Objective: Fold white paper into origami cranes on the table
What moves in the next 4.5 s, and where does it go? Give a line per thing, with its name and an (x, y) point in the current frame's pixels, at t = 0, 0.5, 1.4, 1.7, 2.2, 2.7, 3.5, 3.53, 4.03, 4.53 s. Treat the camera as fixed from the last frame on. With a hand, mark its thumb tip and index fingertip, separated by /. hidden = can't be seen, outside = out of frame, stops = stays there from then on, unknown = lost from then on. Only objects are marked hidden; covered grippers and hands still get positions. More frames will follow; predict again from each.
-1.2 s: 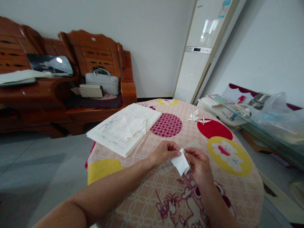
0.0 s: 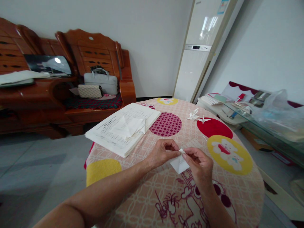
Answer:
small folded white origami paper: (180, 162) (179, 162) (176, 158) (177, 159) (177, 159) (173, 156) (174, 158) stops
left hand: (183, 153)/(178, 153) (182, 153)/(181, 151) (179, 146)/(174, 147) (180, 148)/(176, 148) (180, 147)/(175, 149) (170, 147)/(169, 150) (170, 155)/(175, 157) (171, 155)/(176, 158) (173, 164)/(176, 163) (175, 165)/(177, 158)
right hand: (184, 155)/(185, 151) (185, 157)/(184, 155) (184, 155)/(186, 153) (185, 155)/(186, 156) (183, 154)/(185, 156) (178, 151)/(178, 154) (179, 151)/(177, 153) (179, 151)/(177, 153) (182, 154)/(180, 155) (183, 159)/(180, 159)

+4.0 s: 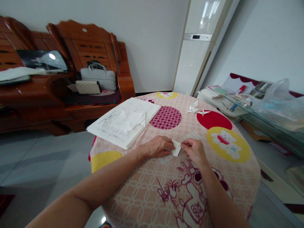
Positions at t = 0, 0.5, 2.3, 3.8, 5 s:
left hand: (173, 155)/(176, 153) (175, 155)/(177, 149) (173, 151)/(169, 153) unknown
right hand: (181, 145)/(180, 146) (182, 149)/(180, 150) (182, 155)/(173, 152) stops

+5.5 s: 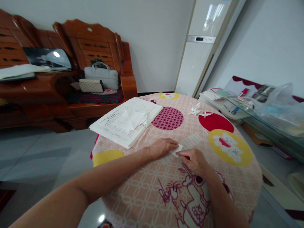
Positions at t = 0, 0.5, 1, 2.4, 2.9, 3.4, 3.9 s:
left hand: (174, 151)/(179, 149) (170, 147)/(176, 148) (170, 149)/(176, 146) (174, 146)/(173, 140) (170, 138)/(173, 139) (174, 143)/(174, 141) (182, 147)/(182, 142)
right hand: (183, 155)/(176, 153) (182, 157)/(175, 158) (181, 159)/(172, 157) (180, 161)/(173, 162) (180, 161)/(174, 161) (181, 161)/(174, 160) (183, 147)/(184, 154)

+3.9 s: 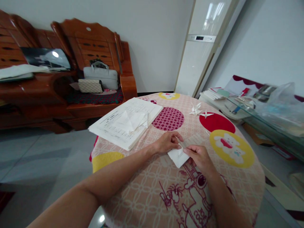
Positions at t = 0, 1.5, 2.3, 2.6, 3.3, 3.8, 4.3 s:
left hand: (183, 149)/(183, 143) (178, 147)/(180, 145) (182, 146)/(182, 145) (176, 146)/(177, 147) (173, 148)/(178, 149) (173, 146)/(177, 149) (173, 145)/(176, 148)
right hand: (184, 149)/(185, 155) (184, 147)/(184, 148) (189, 145)/(188, 149) (184, 147)/(184, 151) (185, 155)/(180, 152) stops

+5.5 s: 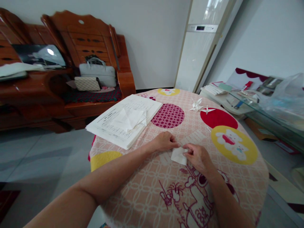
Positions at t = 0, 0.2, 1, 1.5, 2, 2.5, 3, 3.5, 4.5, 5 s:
small folded white origami paper: (179, 156) (179, 156) (179, 156) (180, 157) (180, 156) (179, 156) (179, 156) (180, 158) (186, 142) (184, 147)
left hand: (178, 145)/(174, 147) (176, 147)/(175, 148) (180, 145)/(174, 153) (180, 145)/(176, 153) (178, 150)/(174, 153) (174, 148)/(173, 153) (175, 149)/(175, 148) (178, 158)/(178, 150) (183, 141)/(181, 142) (183, 145)/(180, 146)
right hand: (185, 153)/(182, 149) (185, 153)/(182, 150) (186, 152)/(183, 150) (185, 152)/(183, 150) (185, 152)/(183, 150) (185, 150)/(183, 151) (184, 152)/(183, 151) (186, 156)/(184, 152) (183, 148)/(182, 150) (191, 143)/(188, 150)

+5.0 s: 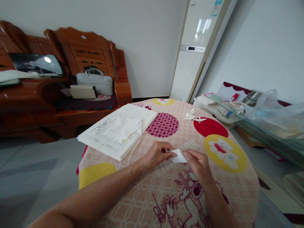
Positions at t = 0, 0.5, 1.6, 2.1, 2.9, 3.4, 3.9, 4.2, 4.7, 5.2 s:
small folded white origami paper: (179, 156) (180, 160) (179, 159) (178, 160) (179, 161) stops
left hand: (177, 155)/(175, 156) (177, 156)/(177, 158) (177, 157)/(179, 156) (177, 161)/(179, 158) (178, 159)/(177, 159) stops
right hand: (185, 153)/(182, 160) (183, 156)/(181, 158) stops

